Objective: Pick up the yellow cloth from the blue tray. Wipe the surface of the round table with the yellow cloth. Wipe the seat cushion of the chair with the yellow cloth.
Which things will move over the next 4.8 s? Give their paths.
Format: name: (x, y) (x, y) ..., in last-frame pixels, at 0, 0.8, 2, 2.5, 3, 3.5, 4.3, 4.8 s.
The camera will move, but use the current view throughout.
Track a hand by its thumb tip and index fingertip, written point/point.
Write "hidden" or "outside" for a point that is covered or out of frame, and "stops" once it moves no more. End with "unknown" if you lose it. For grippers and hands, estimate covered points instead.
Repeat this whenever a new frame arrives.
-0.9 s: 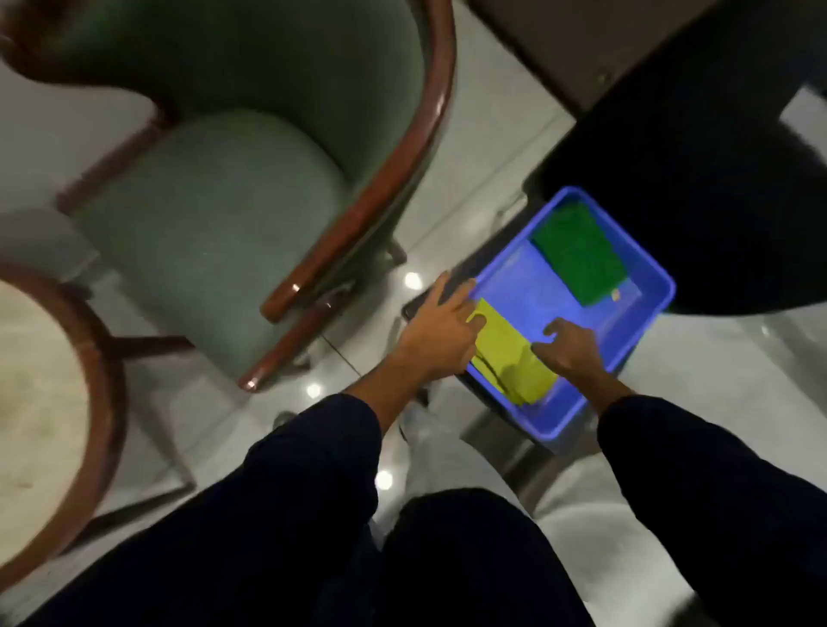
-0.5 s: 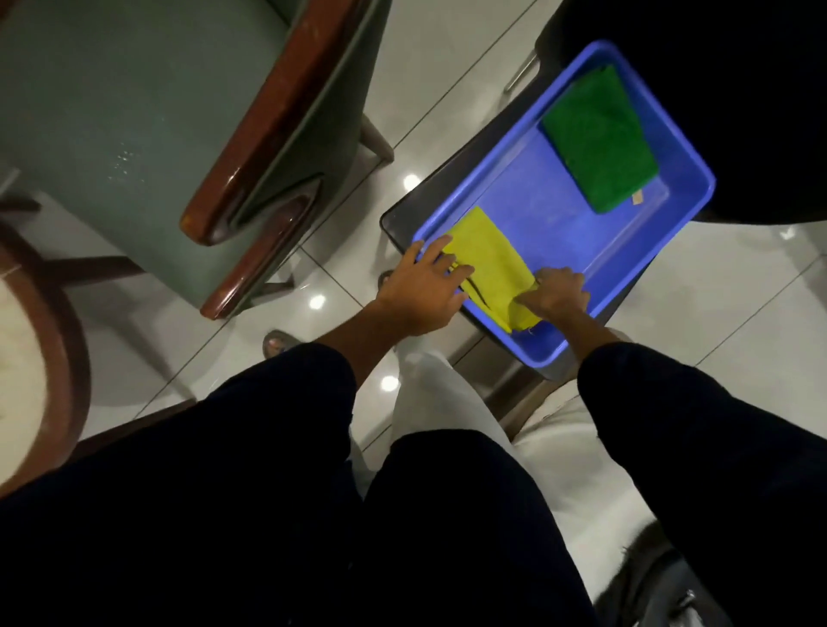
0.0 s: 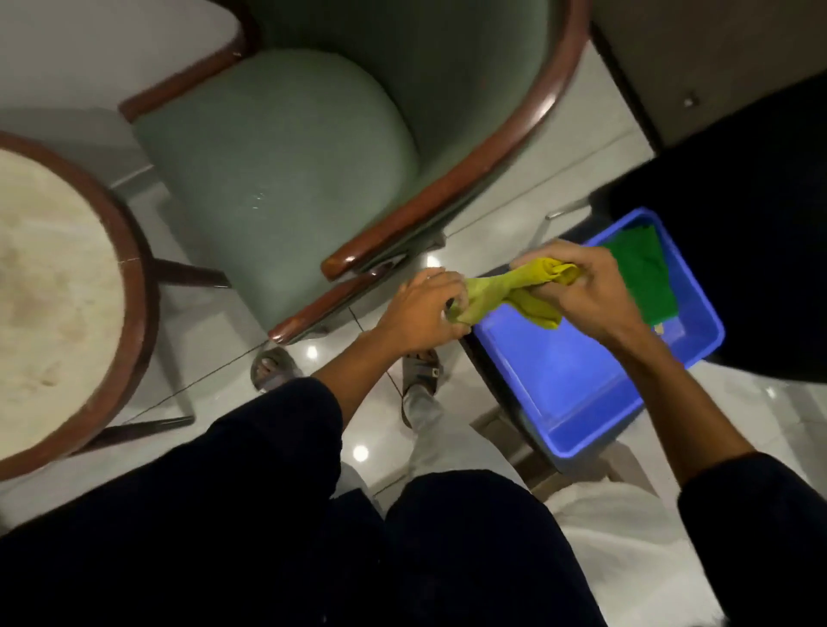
yellow cloth: (517, 290) (42, 285) (104, 264) (97, 239) (123, 277) (291, 171) (183, 180) (323, 189)
left hand: (464, 330)/(462, 309) outside outside outside (107, 292)/(95, 281) (244, 184)/(242, 153) (98, 204)/(62, 184) (96, 201)/(59, 183)
right hand: (527, 291)/(512, 270) (41, 269)/(85, 236) (84, 234)/(109, 202) (63, 212)/(89, 181) (125, 277)/(141, 286) (302, 157)/(313, 144) (160, 202)/(153, 178) (301, 190)/(324, 170)

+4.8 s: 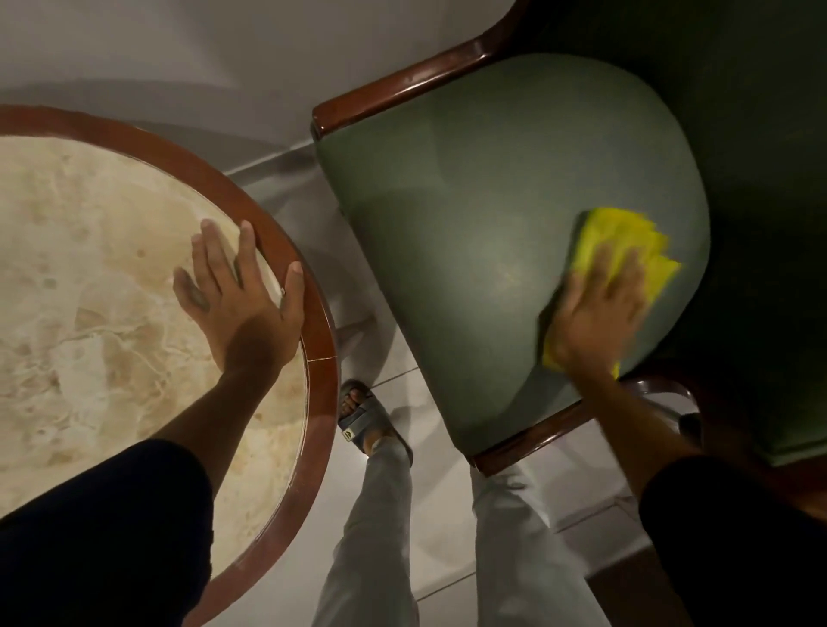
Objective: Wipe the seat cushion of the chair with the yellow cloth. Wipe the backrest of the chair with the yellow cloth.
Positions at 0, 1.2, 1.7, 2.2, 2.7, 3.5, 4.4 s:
yellow cloth: (607, 282) (530, 367) (556, 364) outside outside outside outside
left hand: (286, 261)/(235, 226) (422, 360)/(422, 322) (545, 358)/(521, 382) outside outside outside outside
right hand: (575, 278)/(603, 250) (512, 402)/(509, 360) (535, 403)/(541, 407) outside outside outside outside

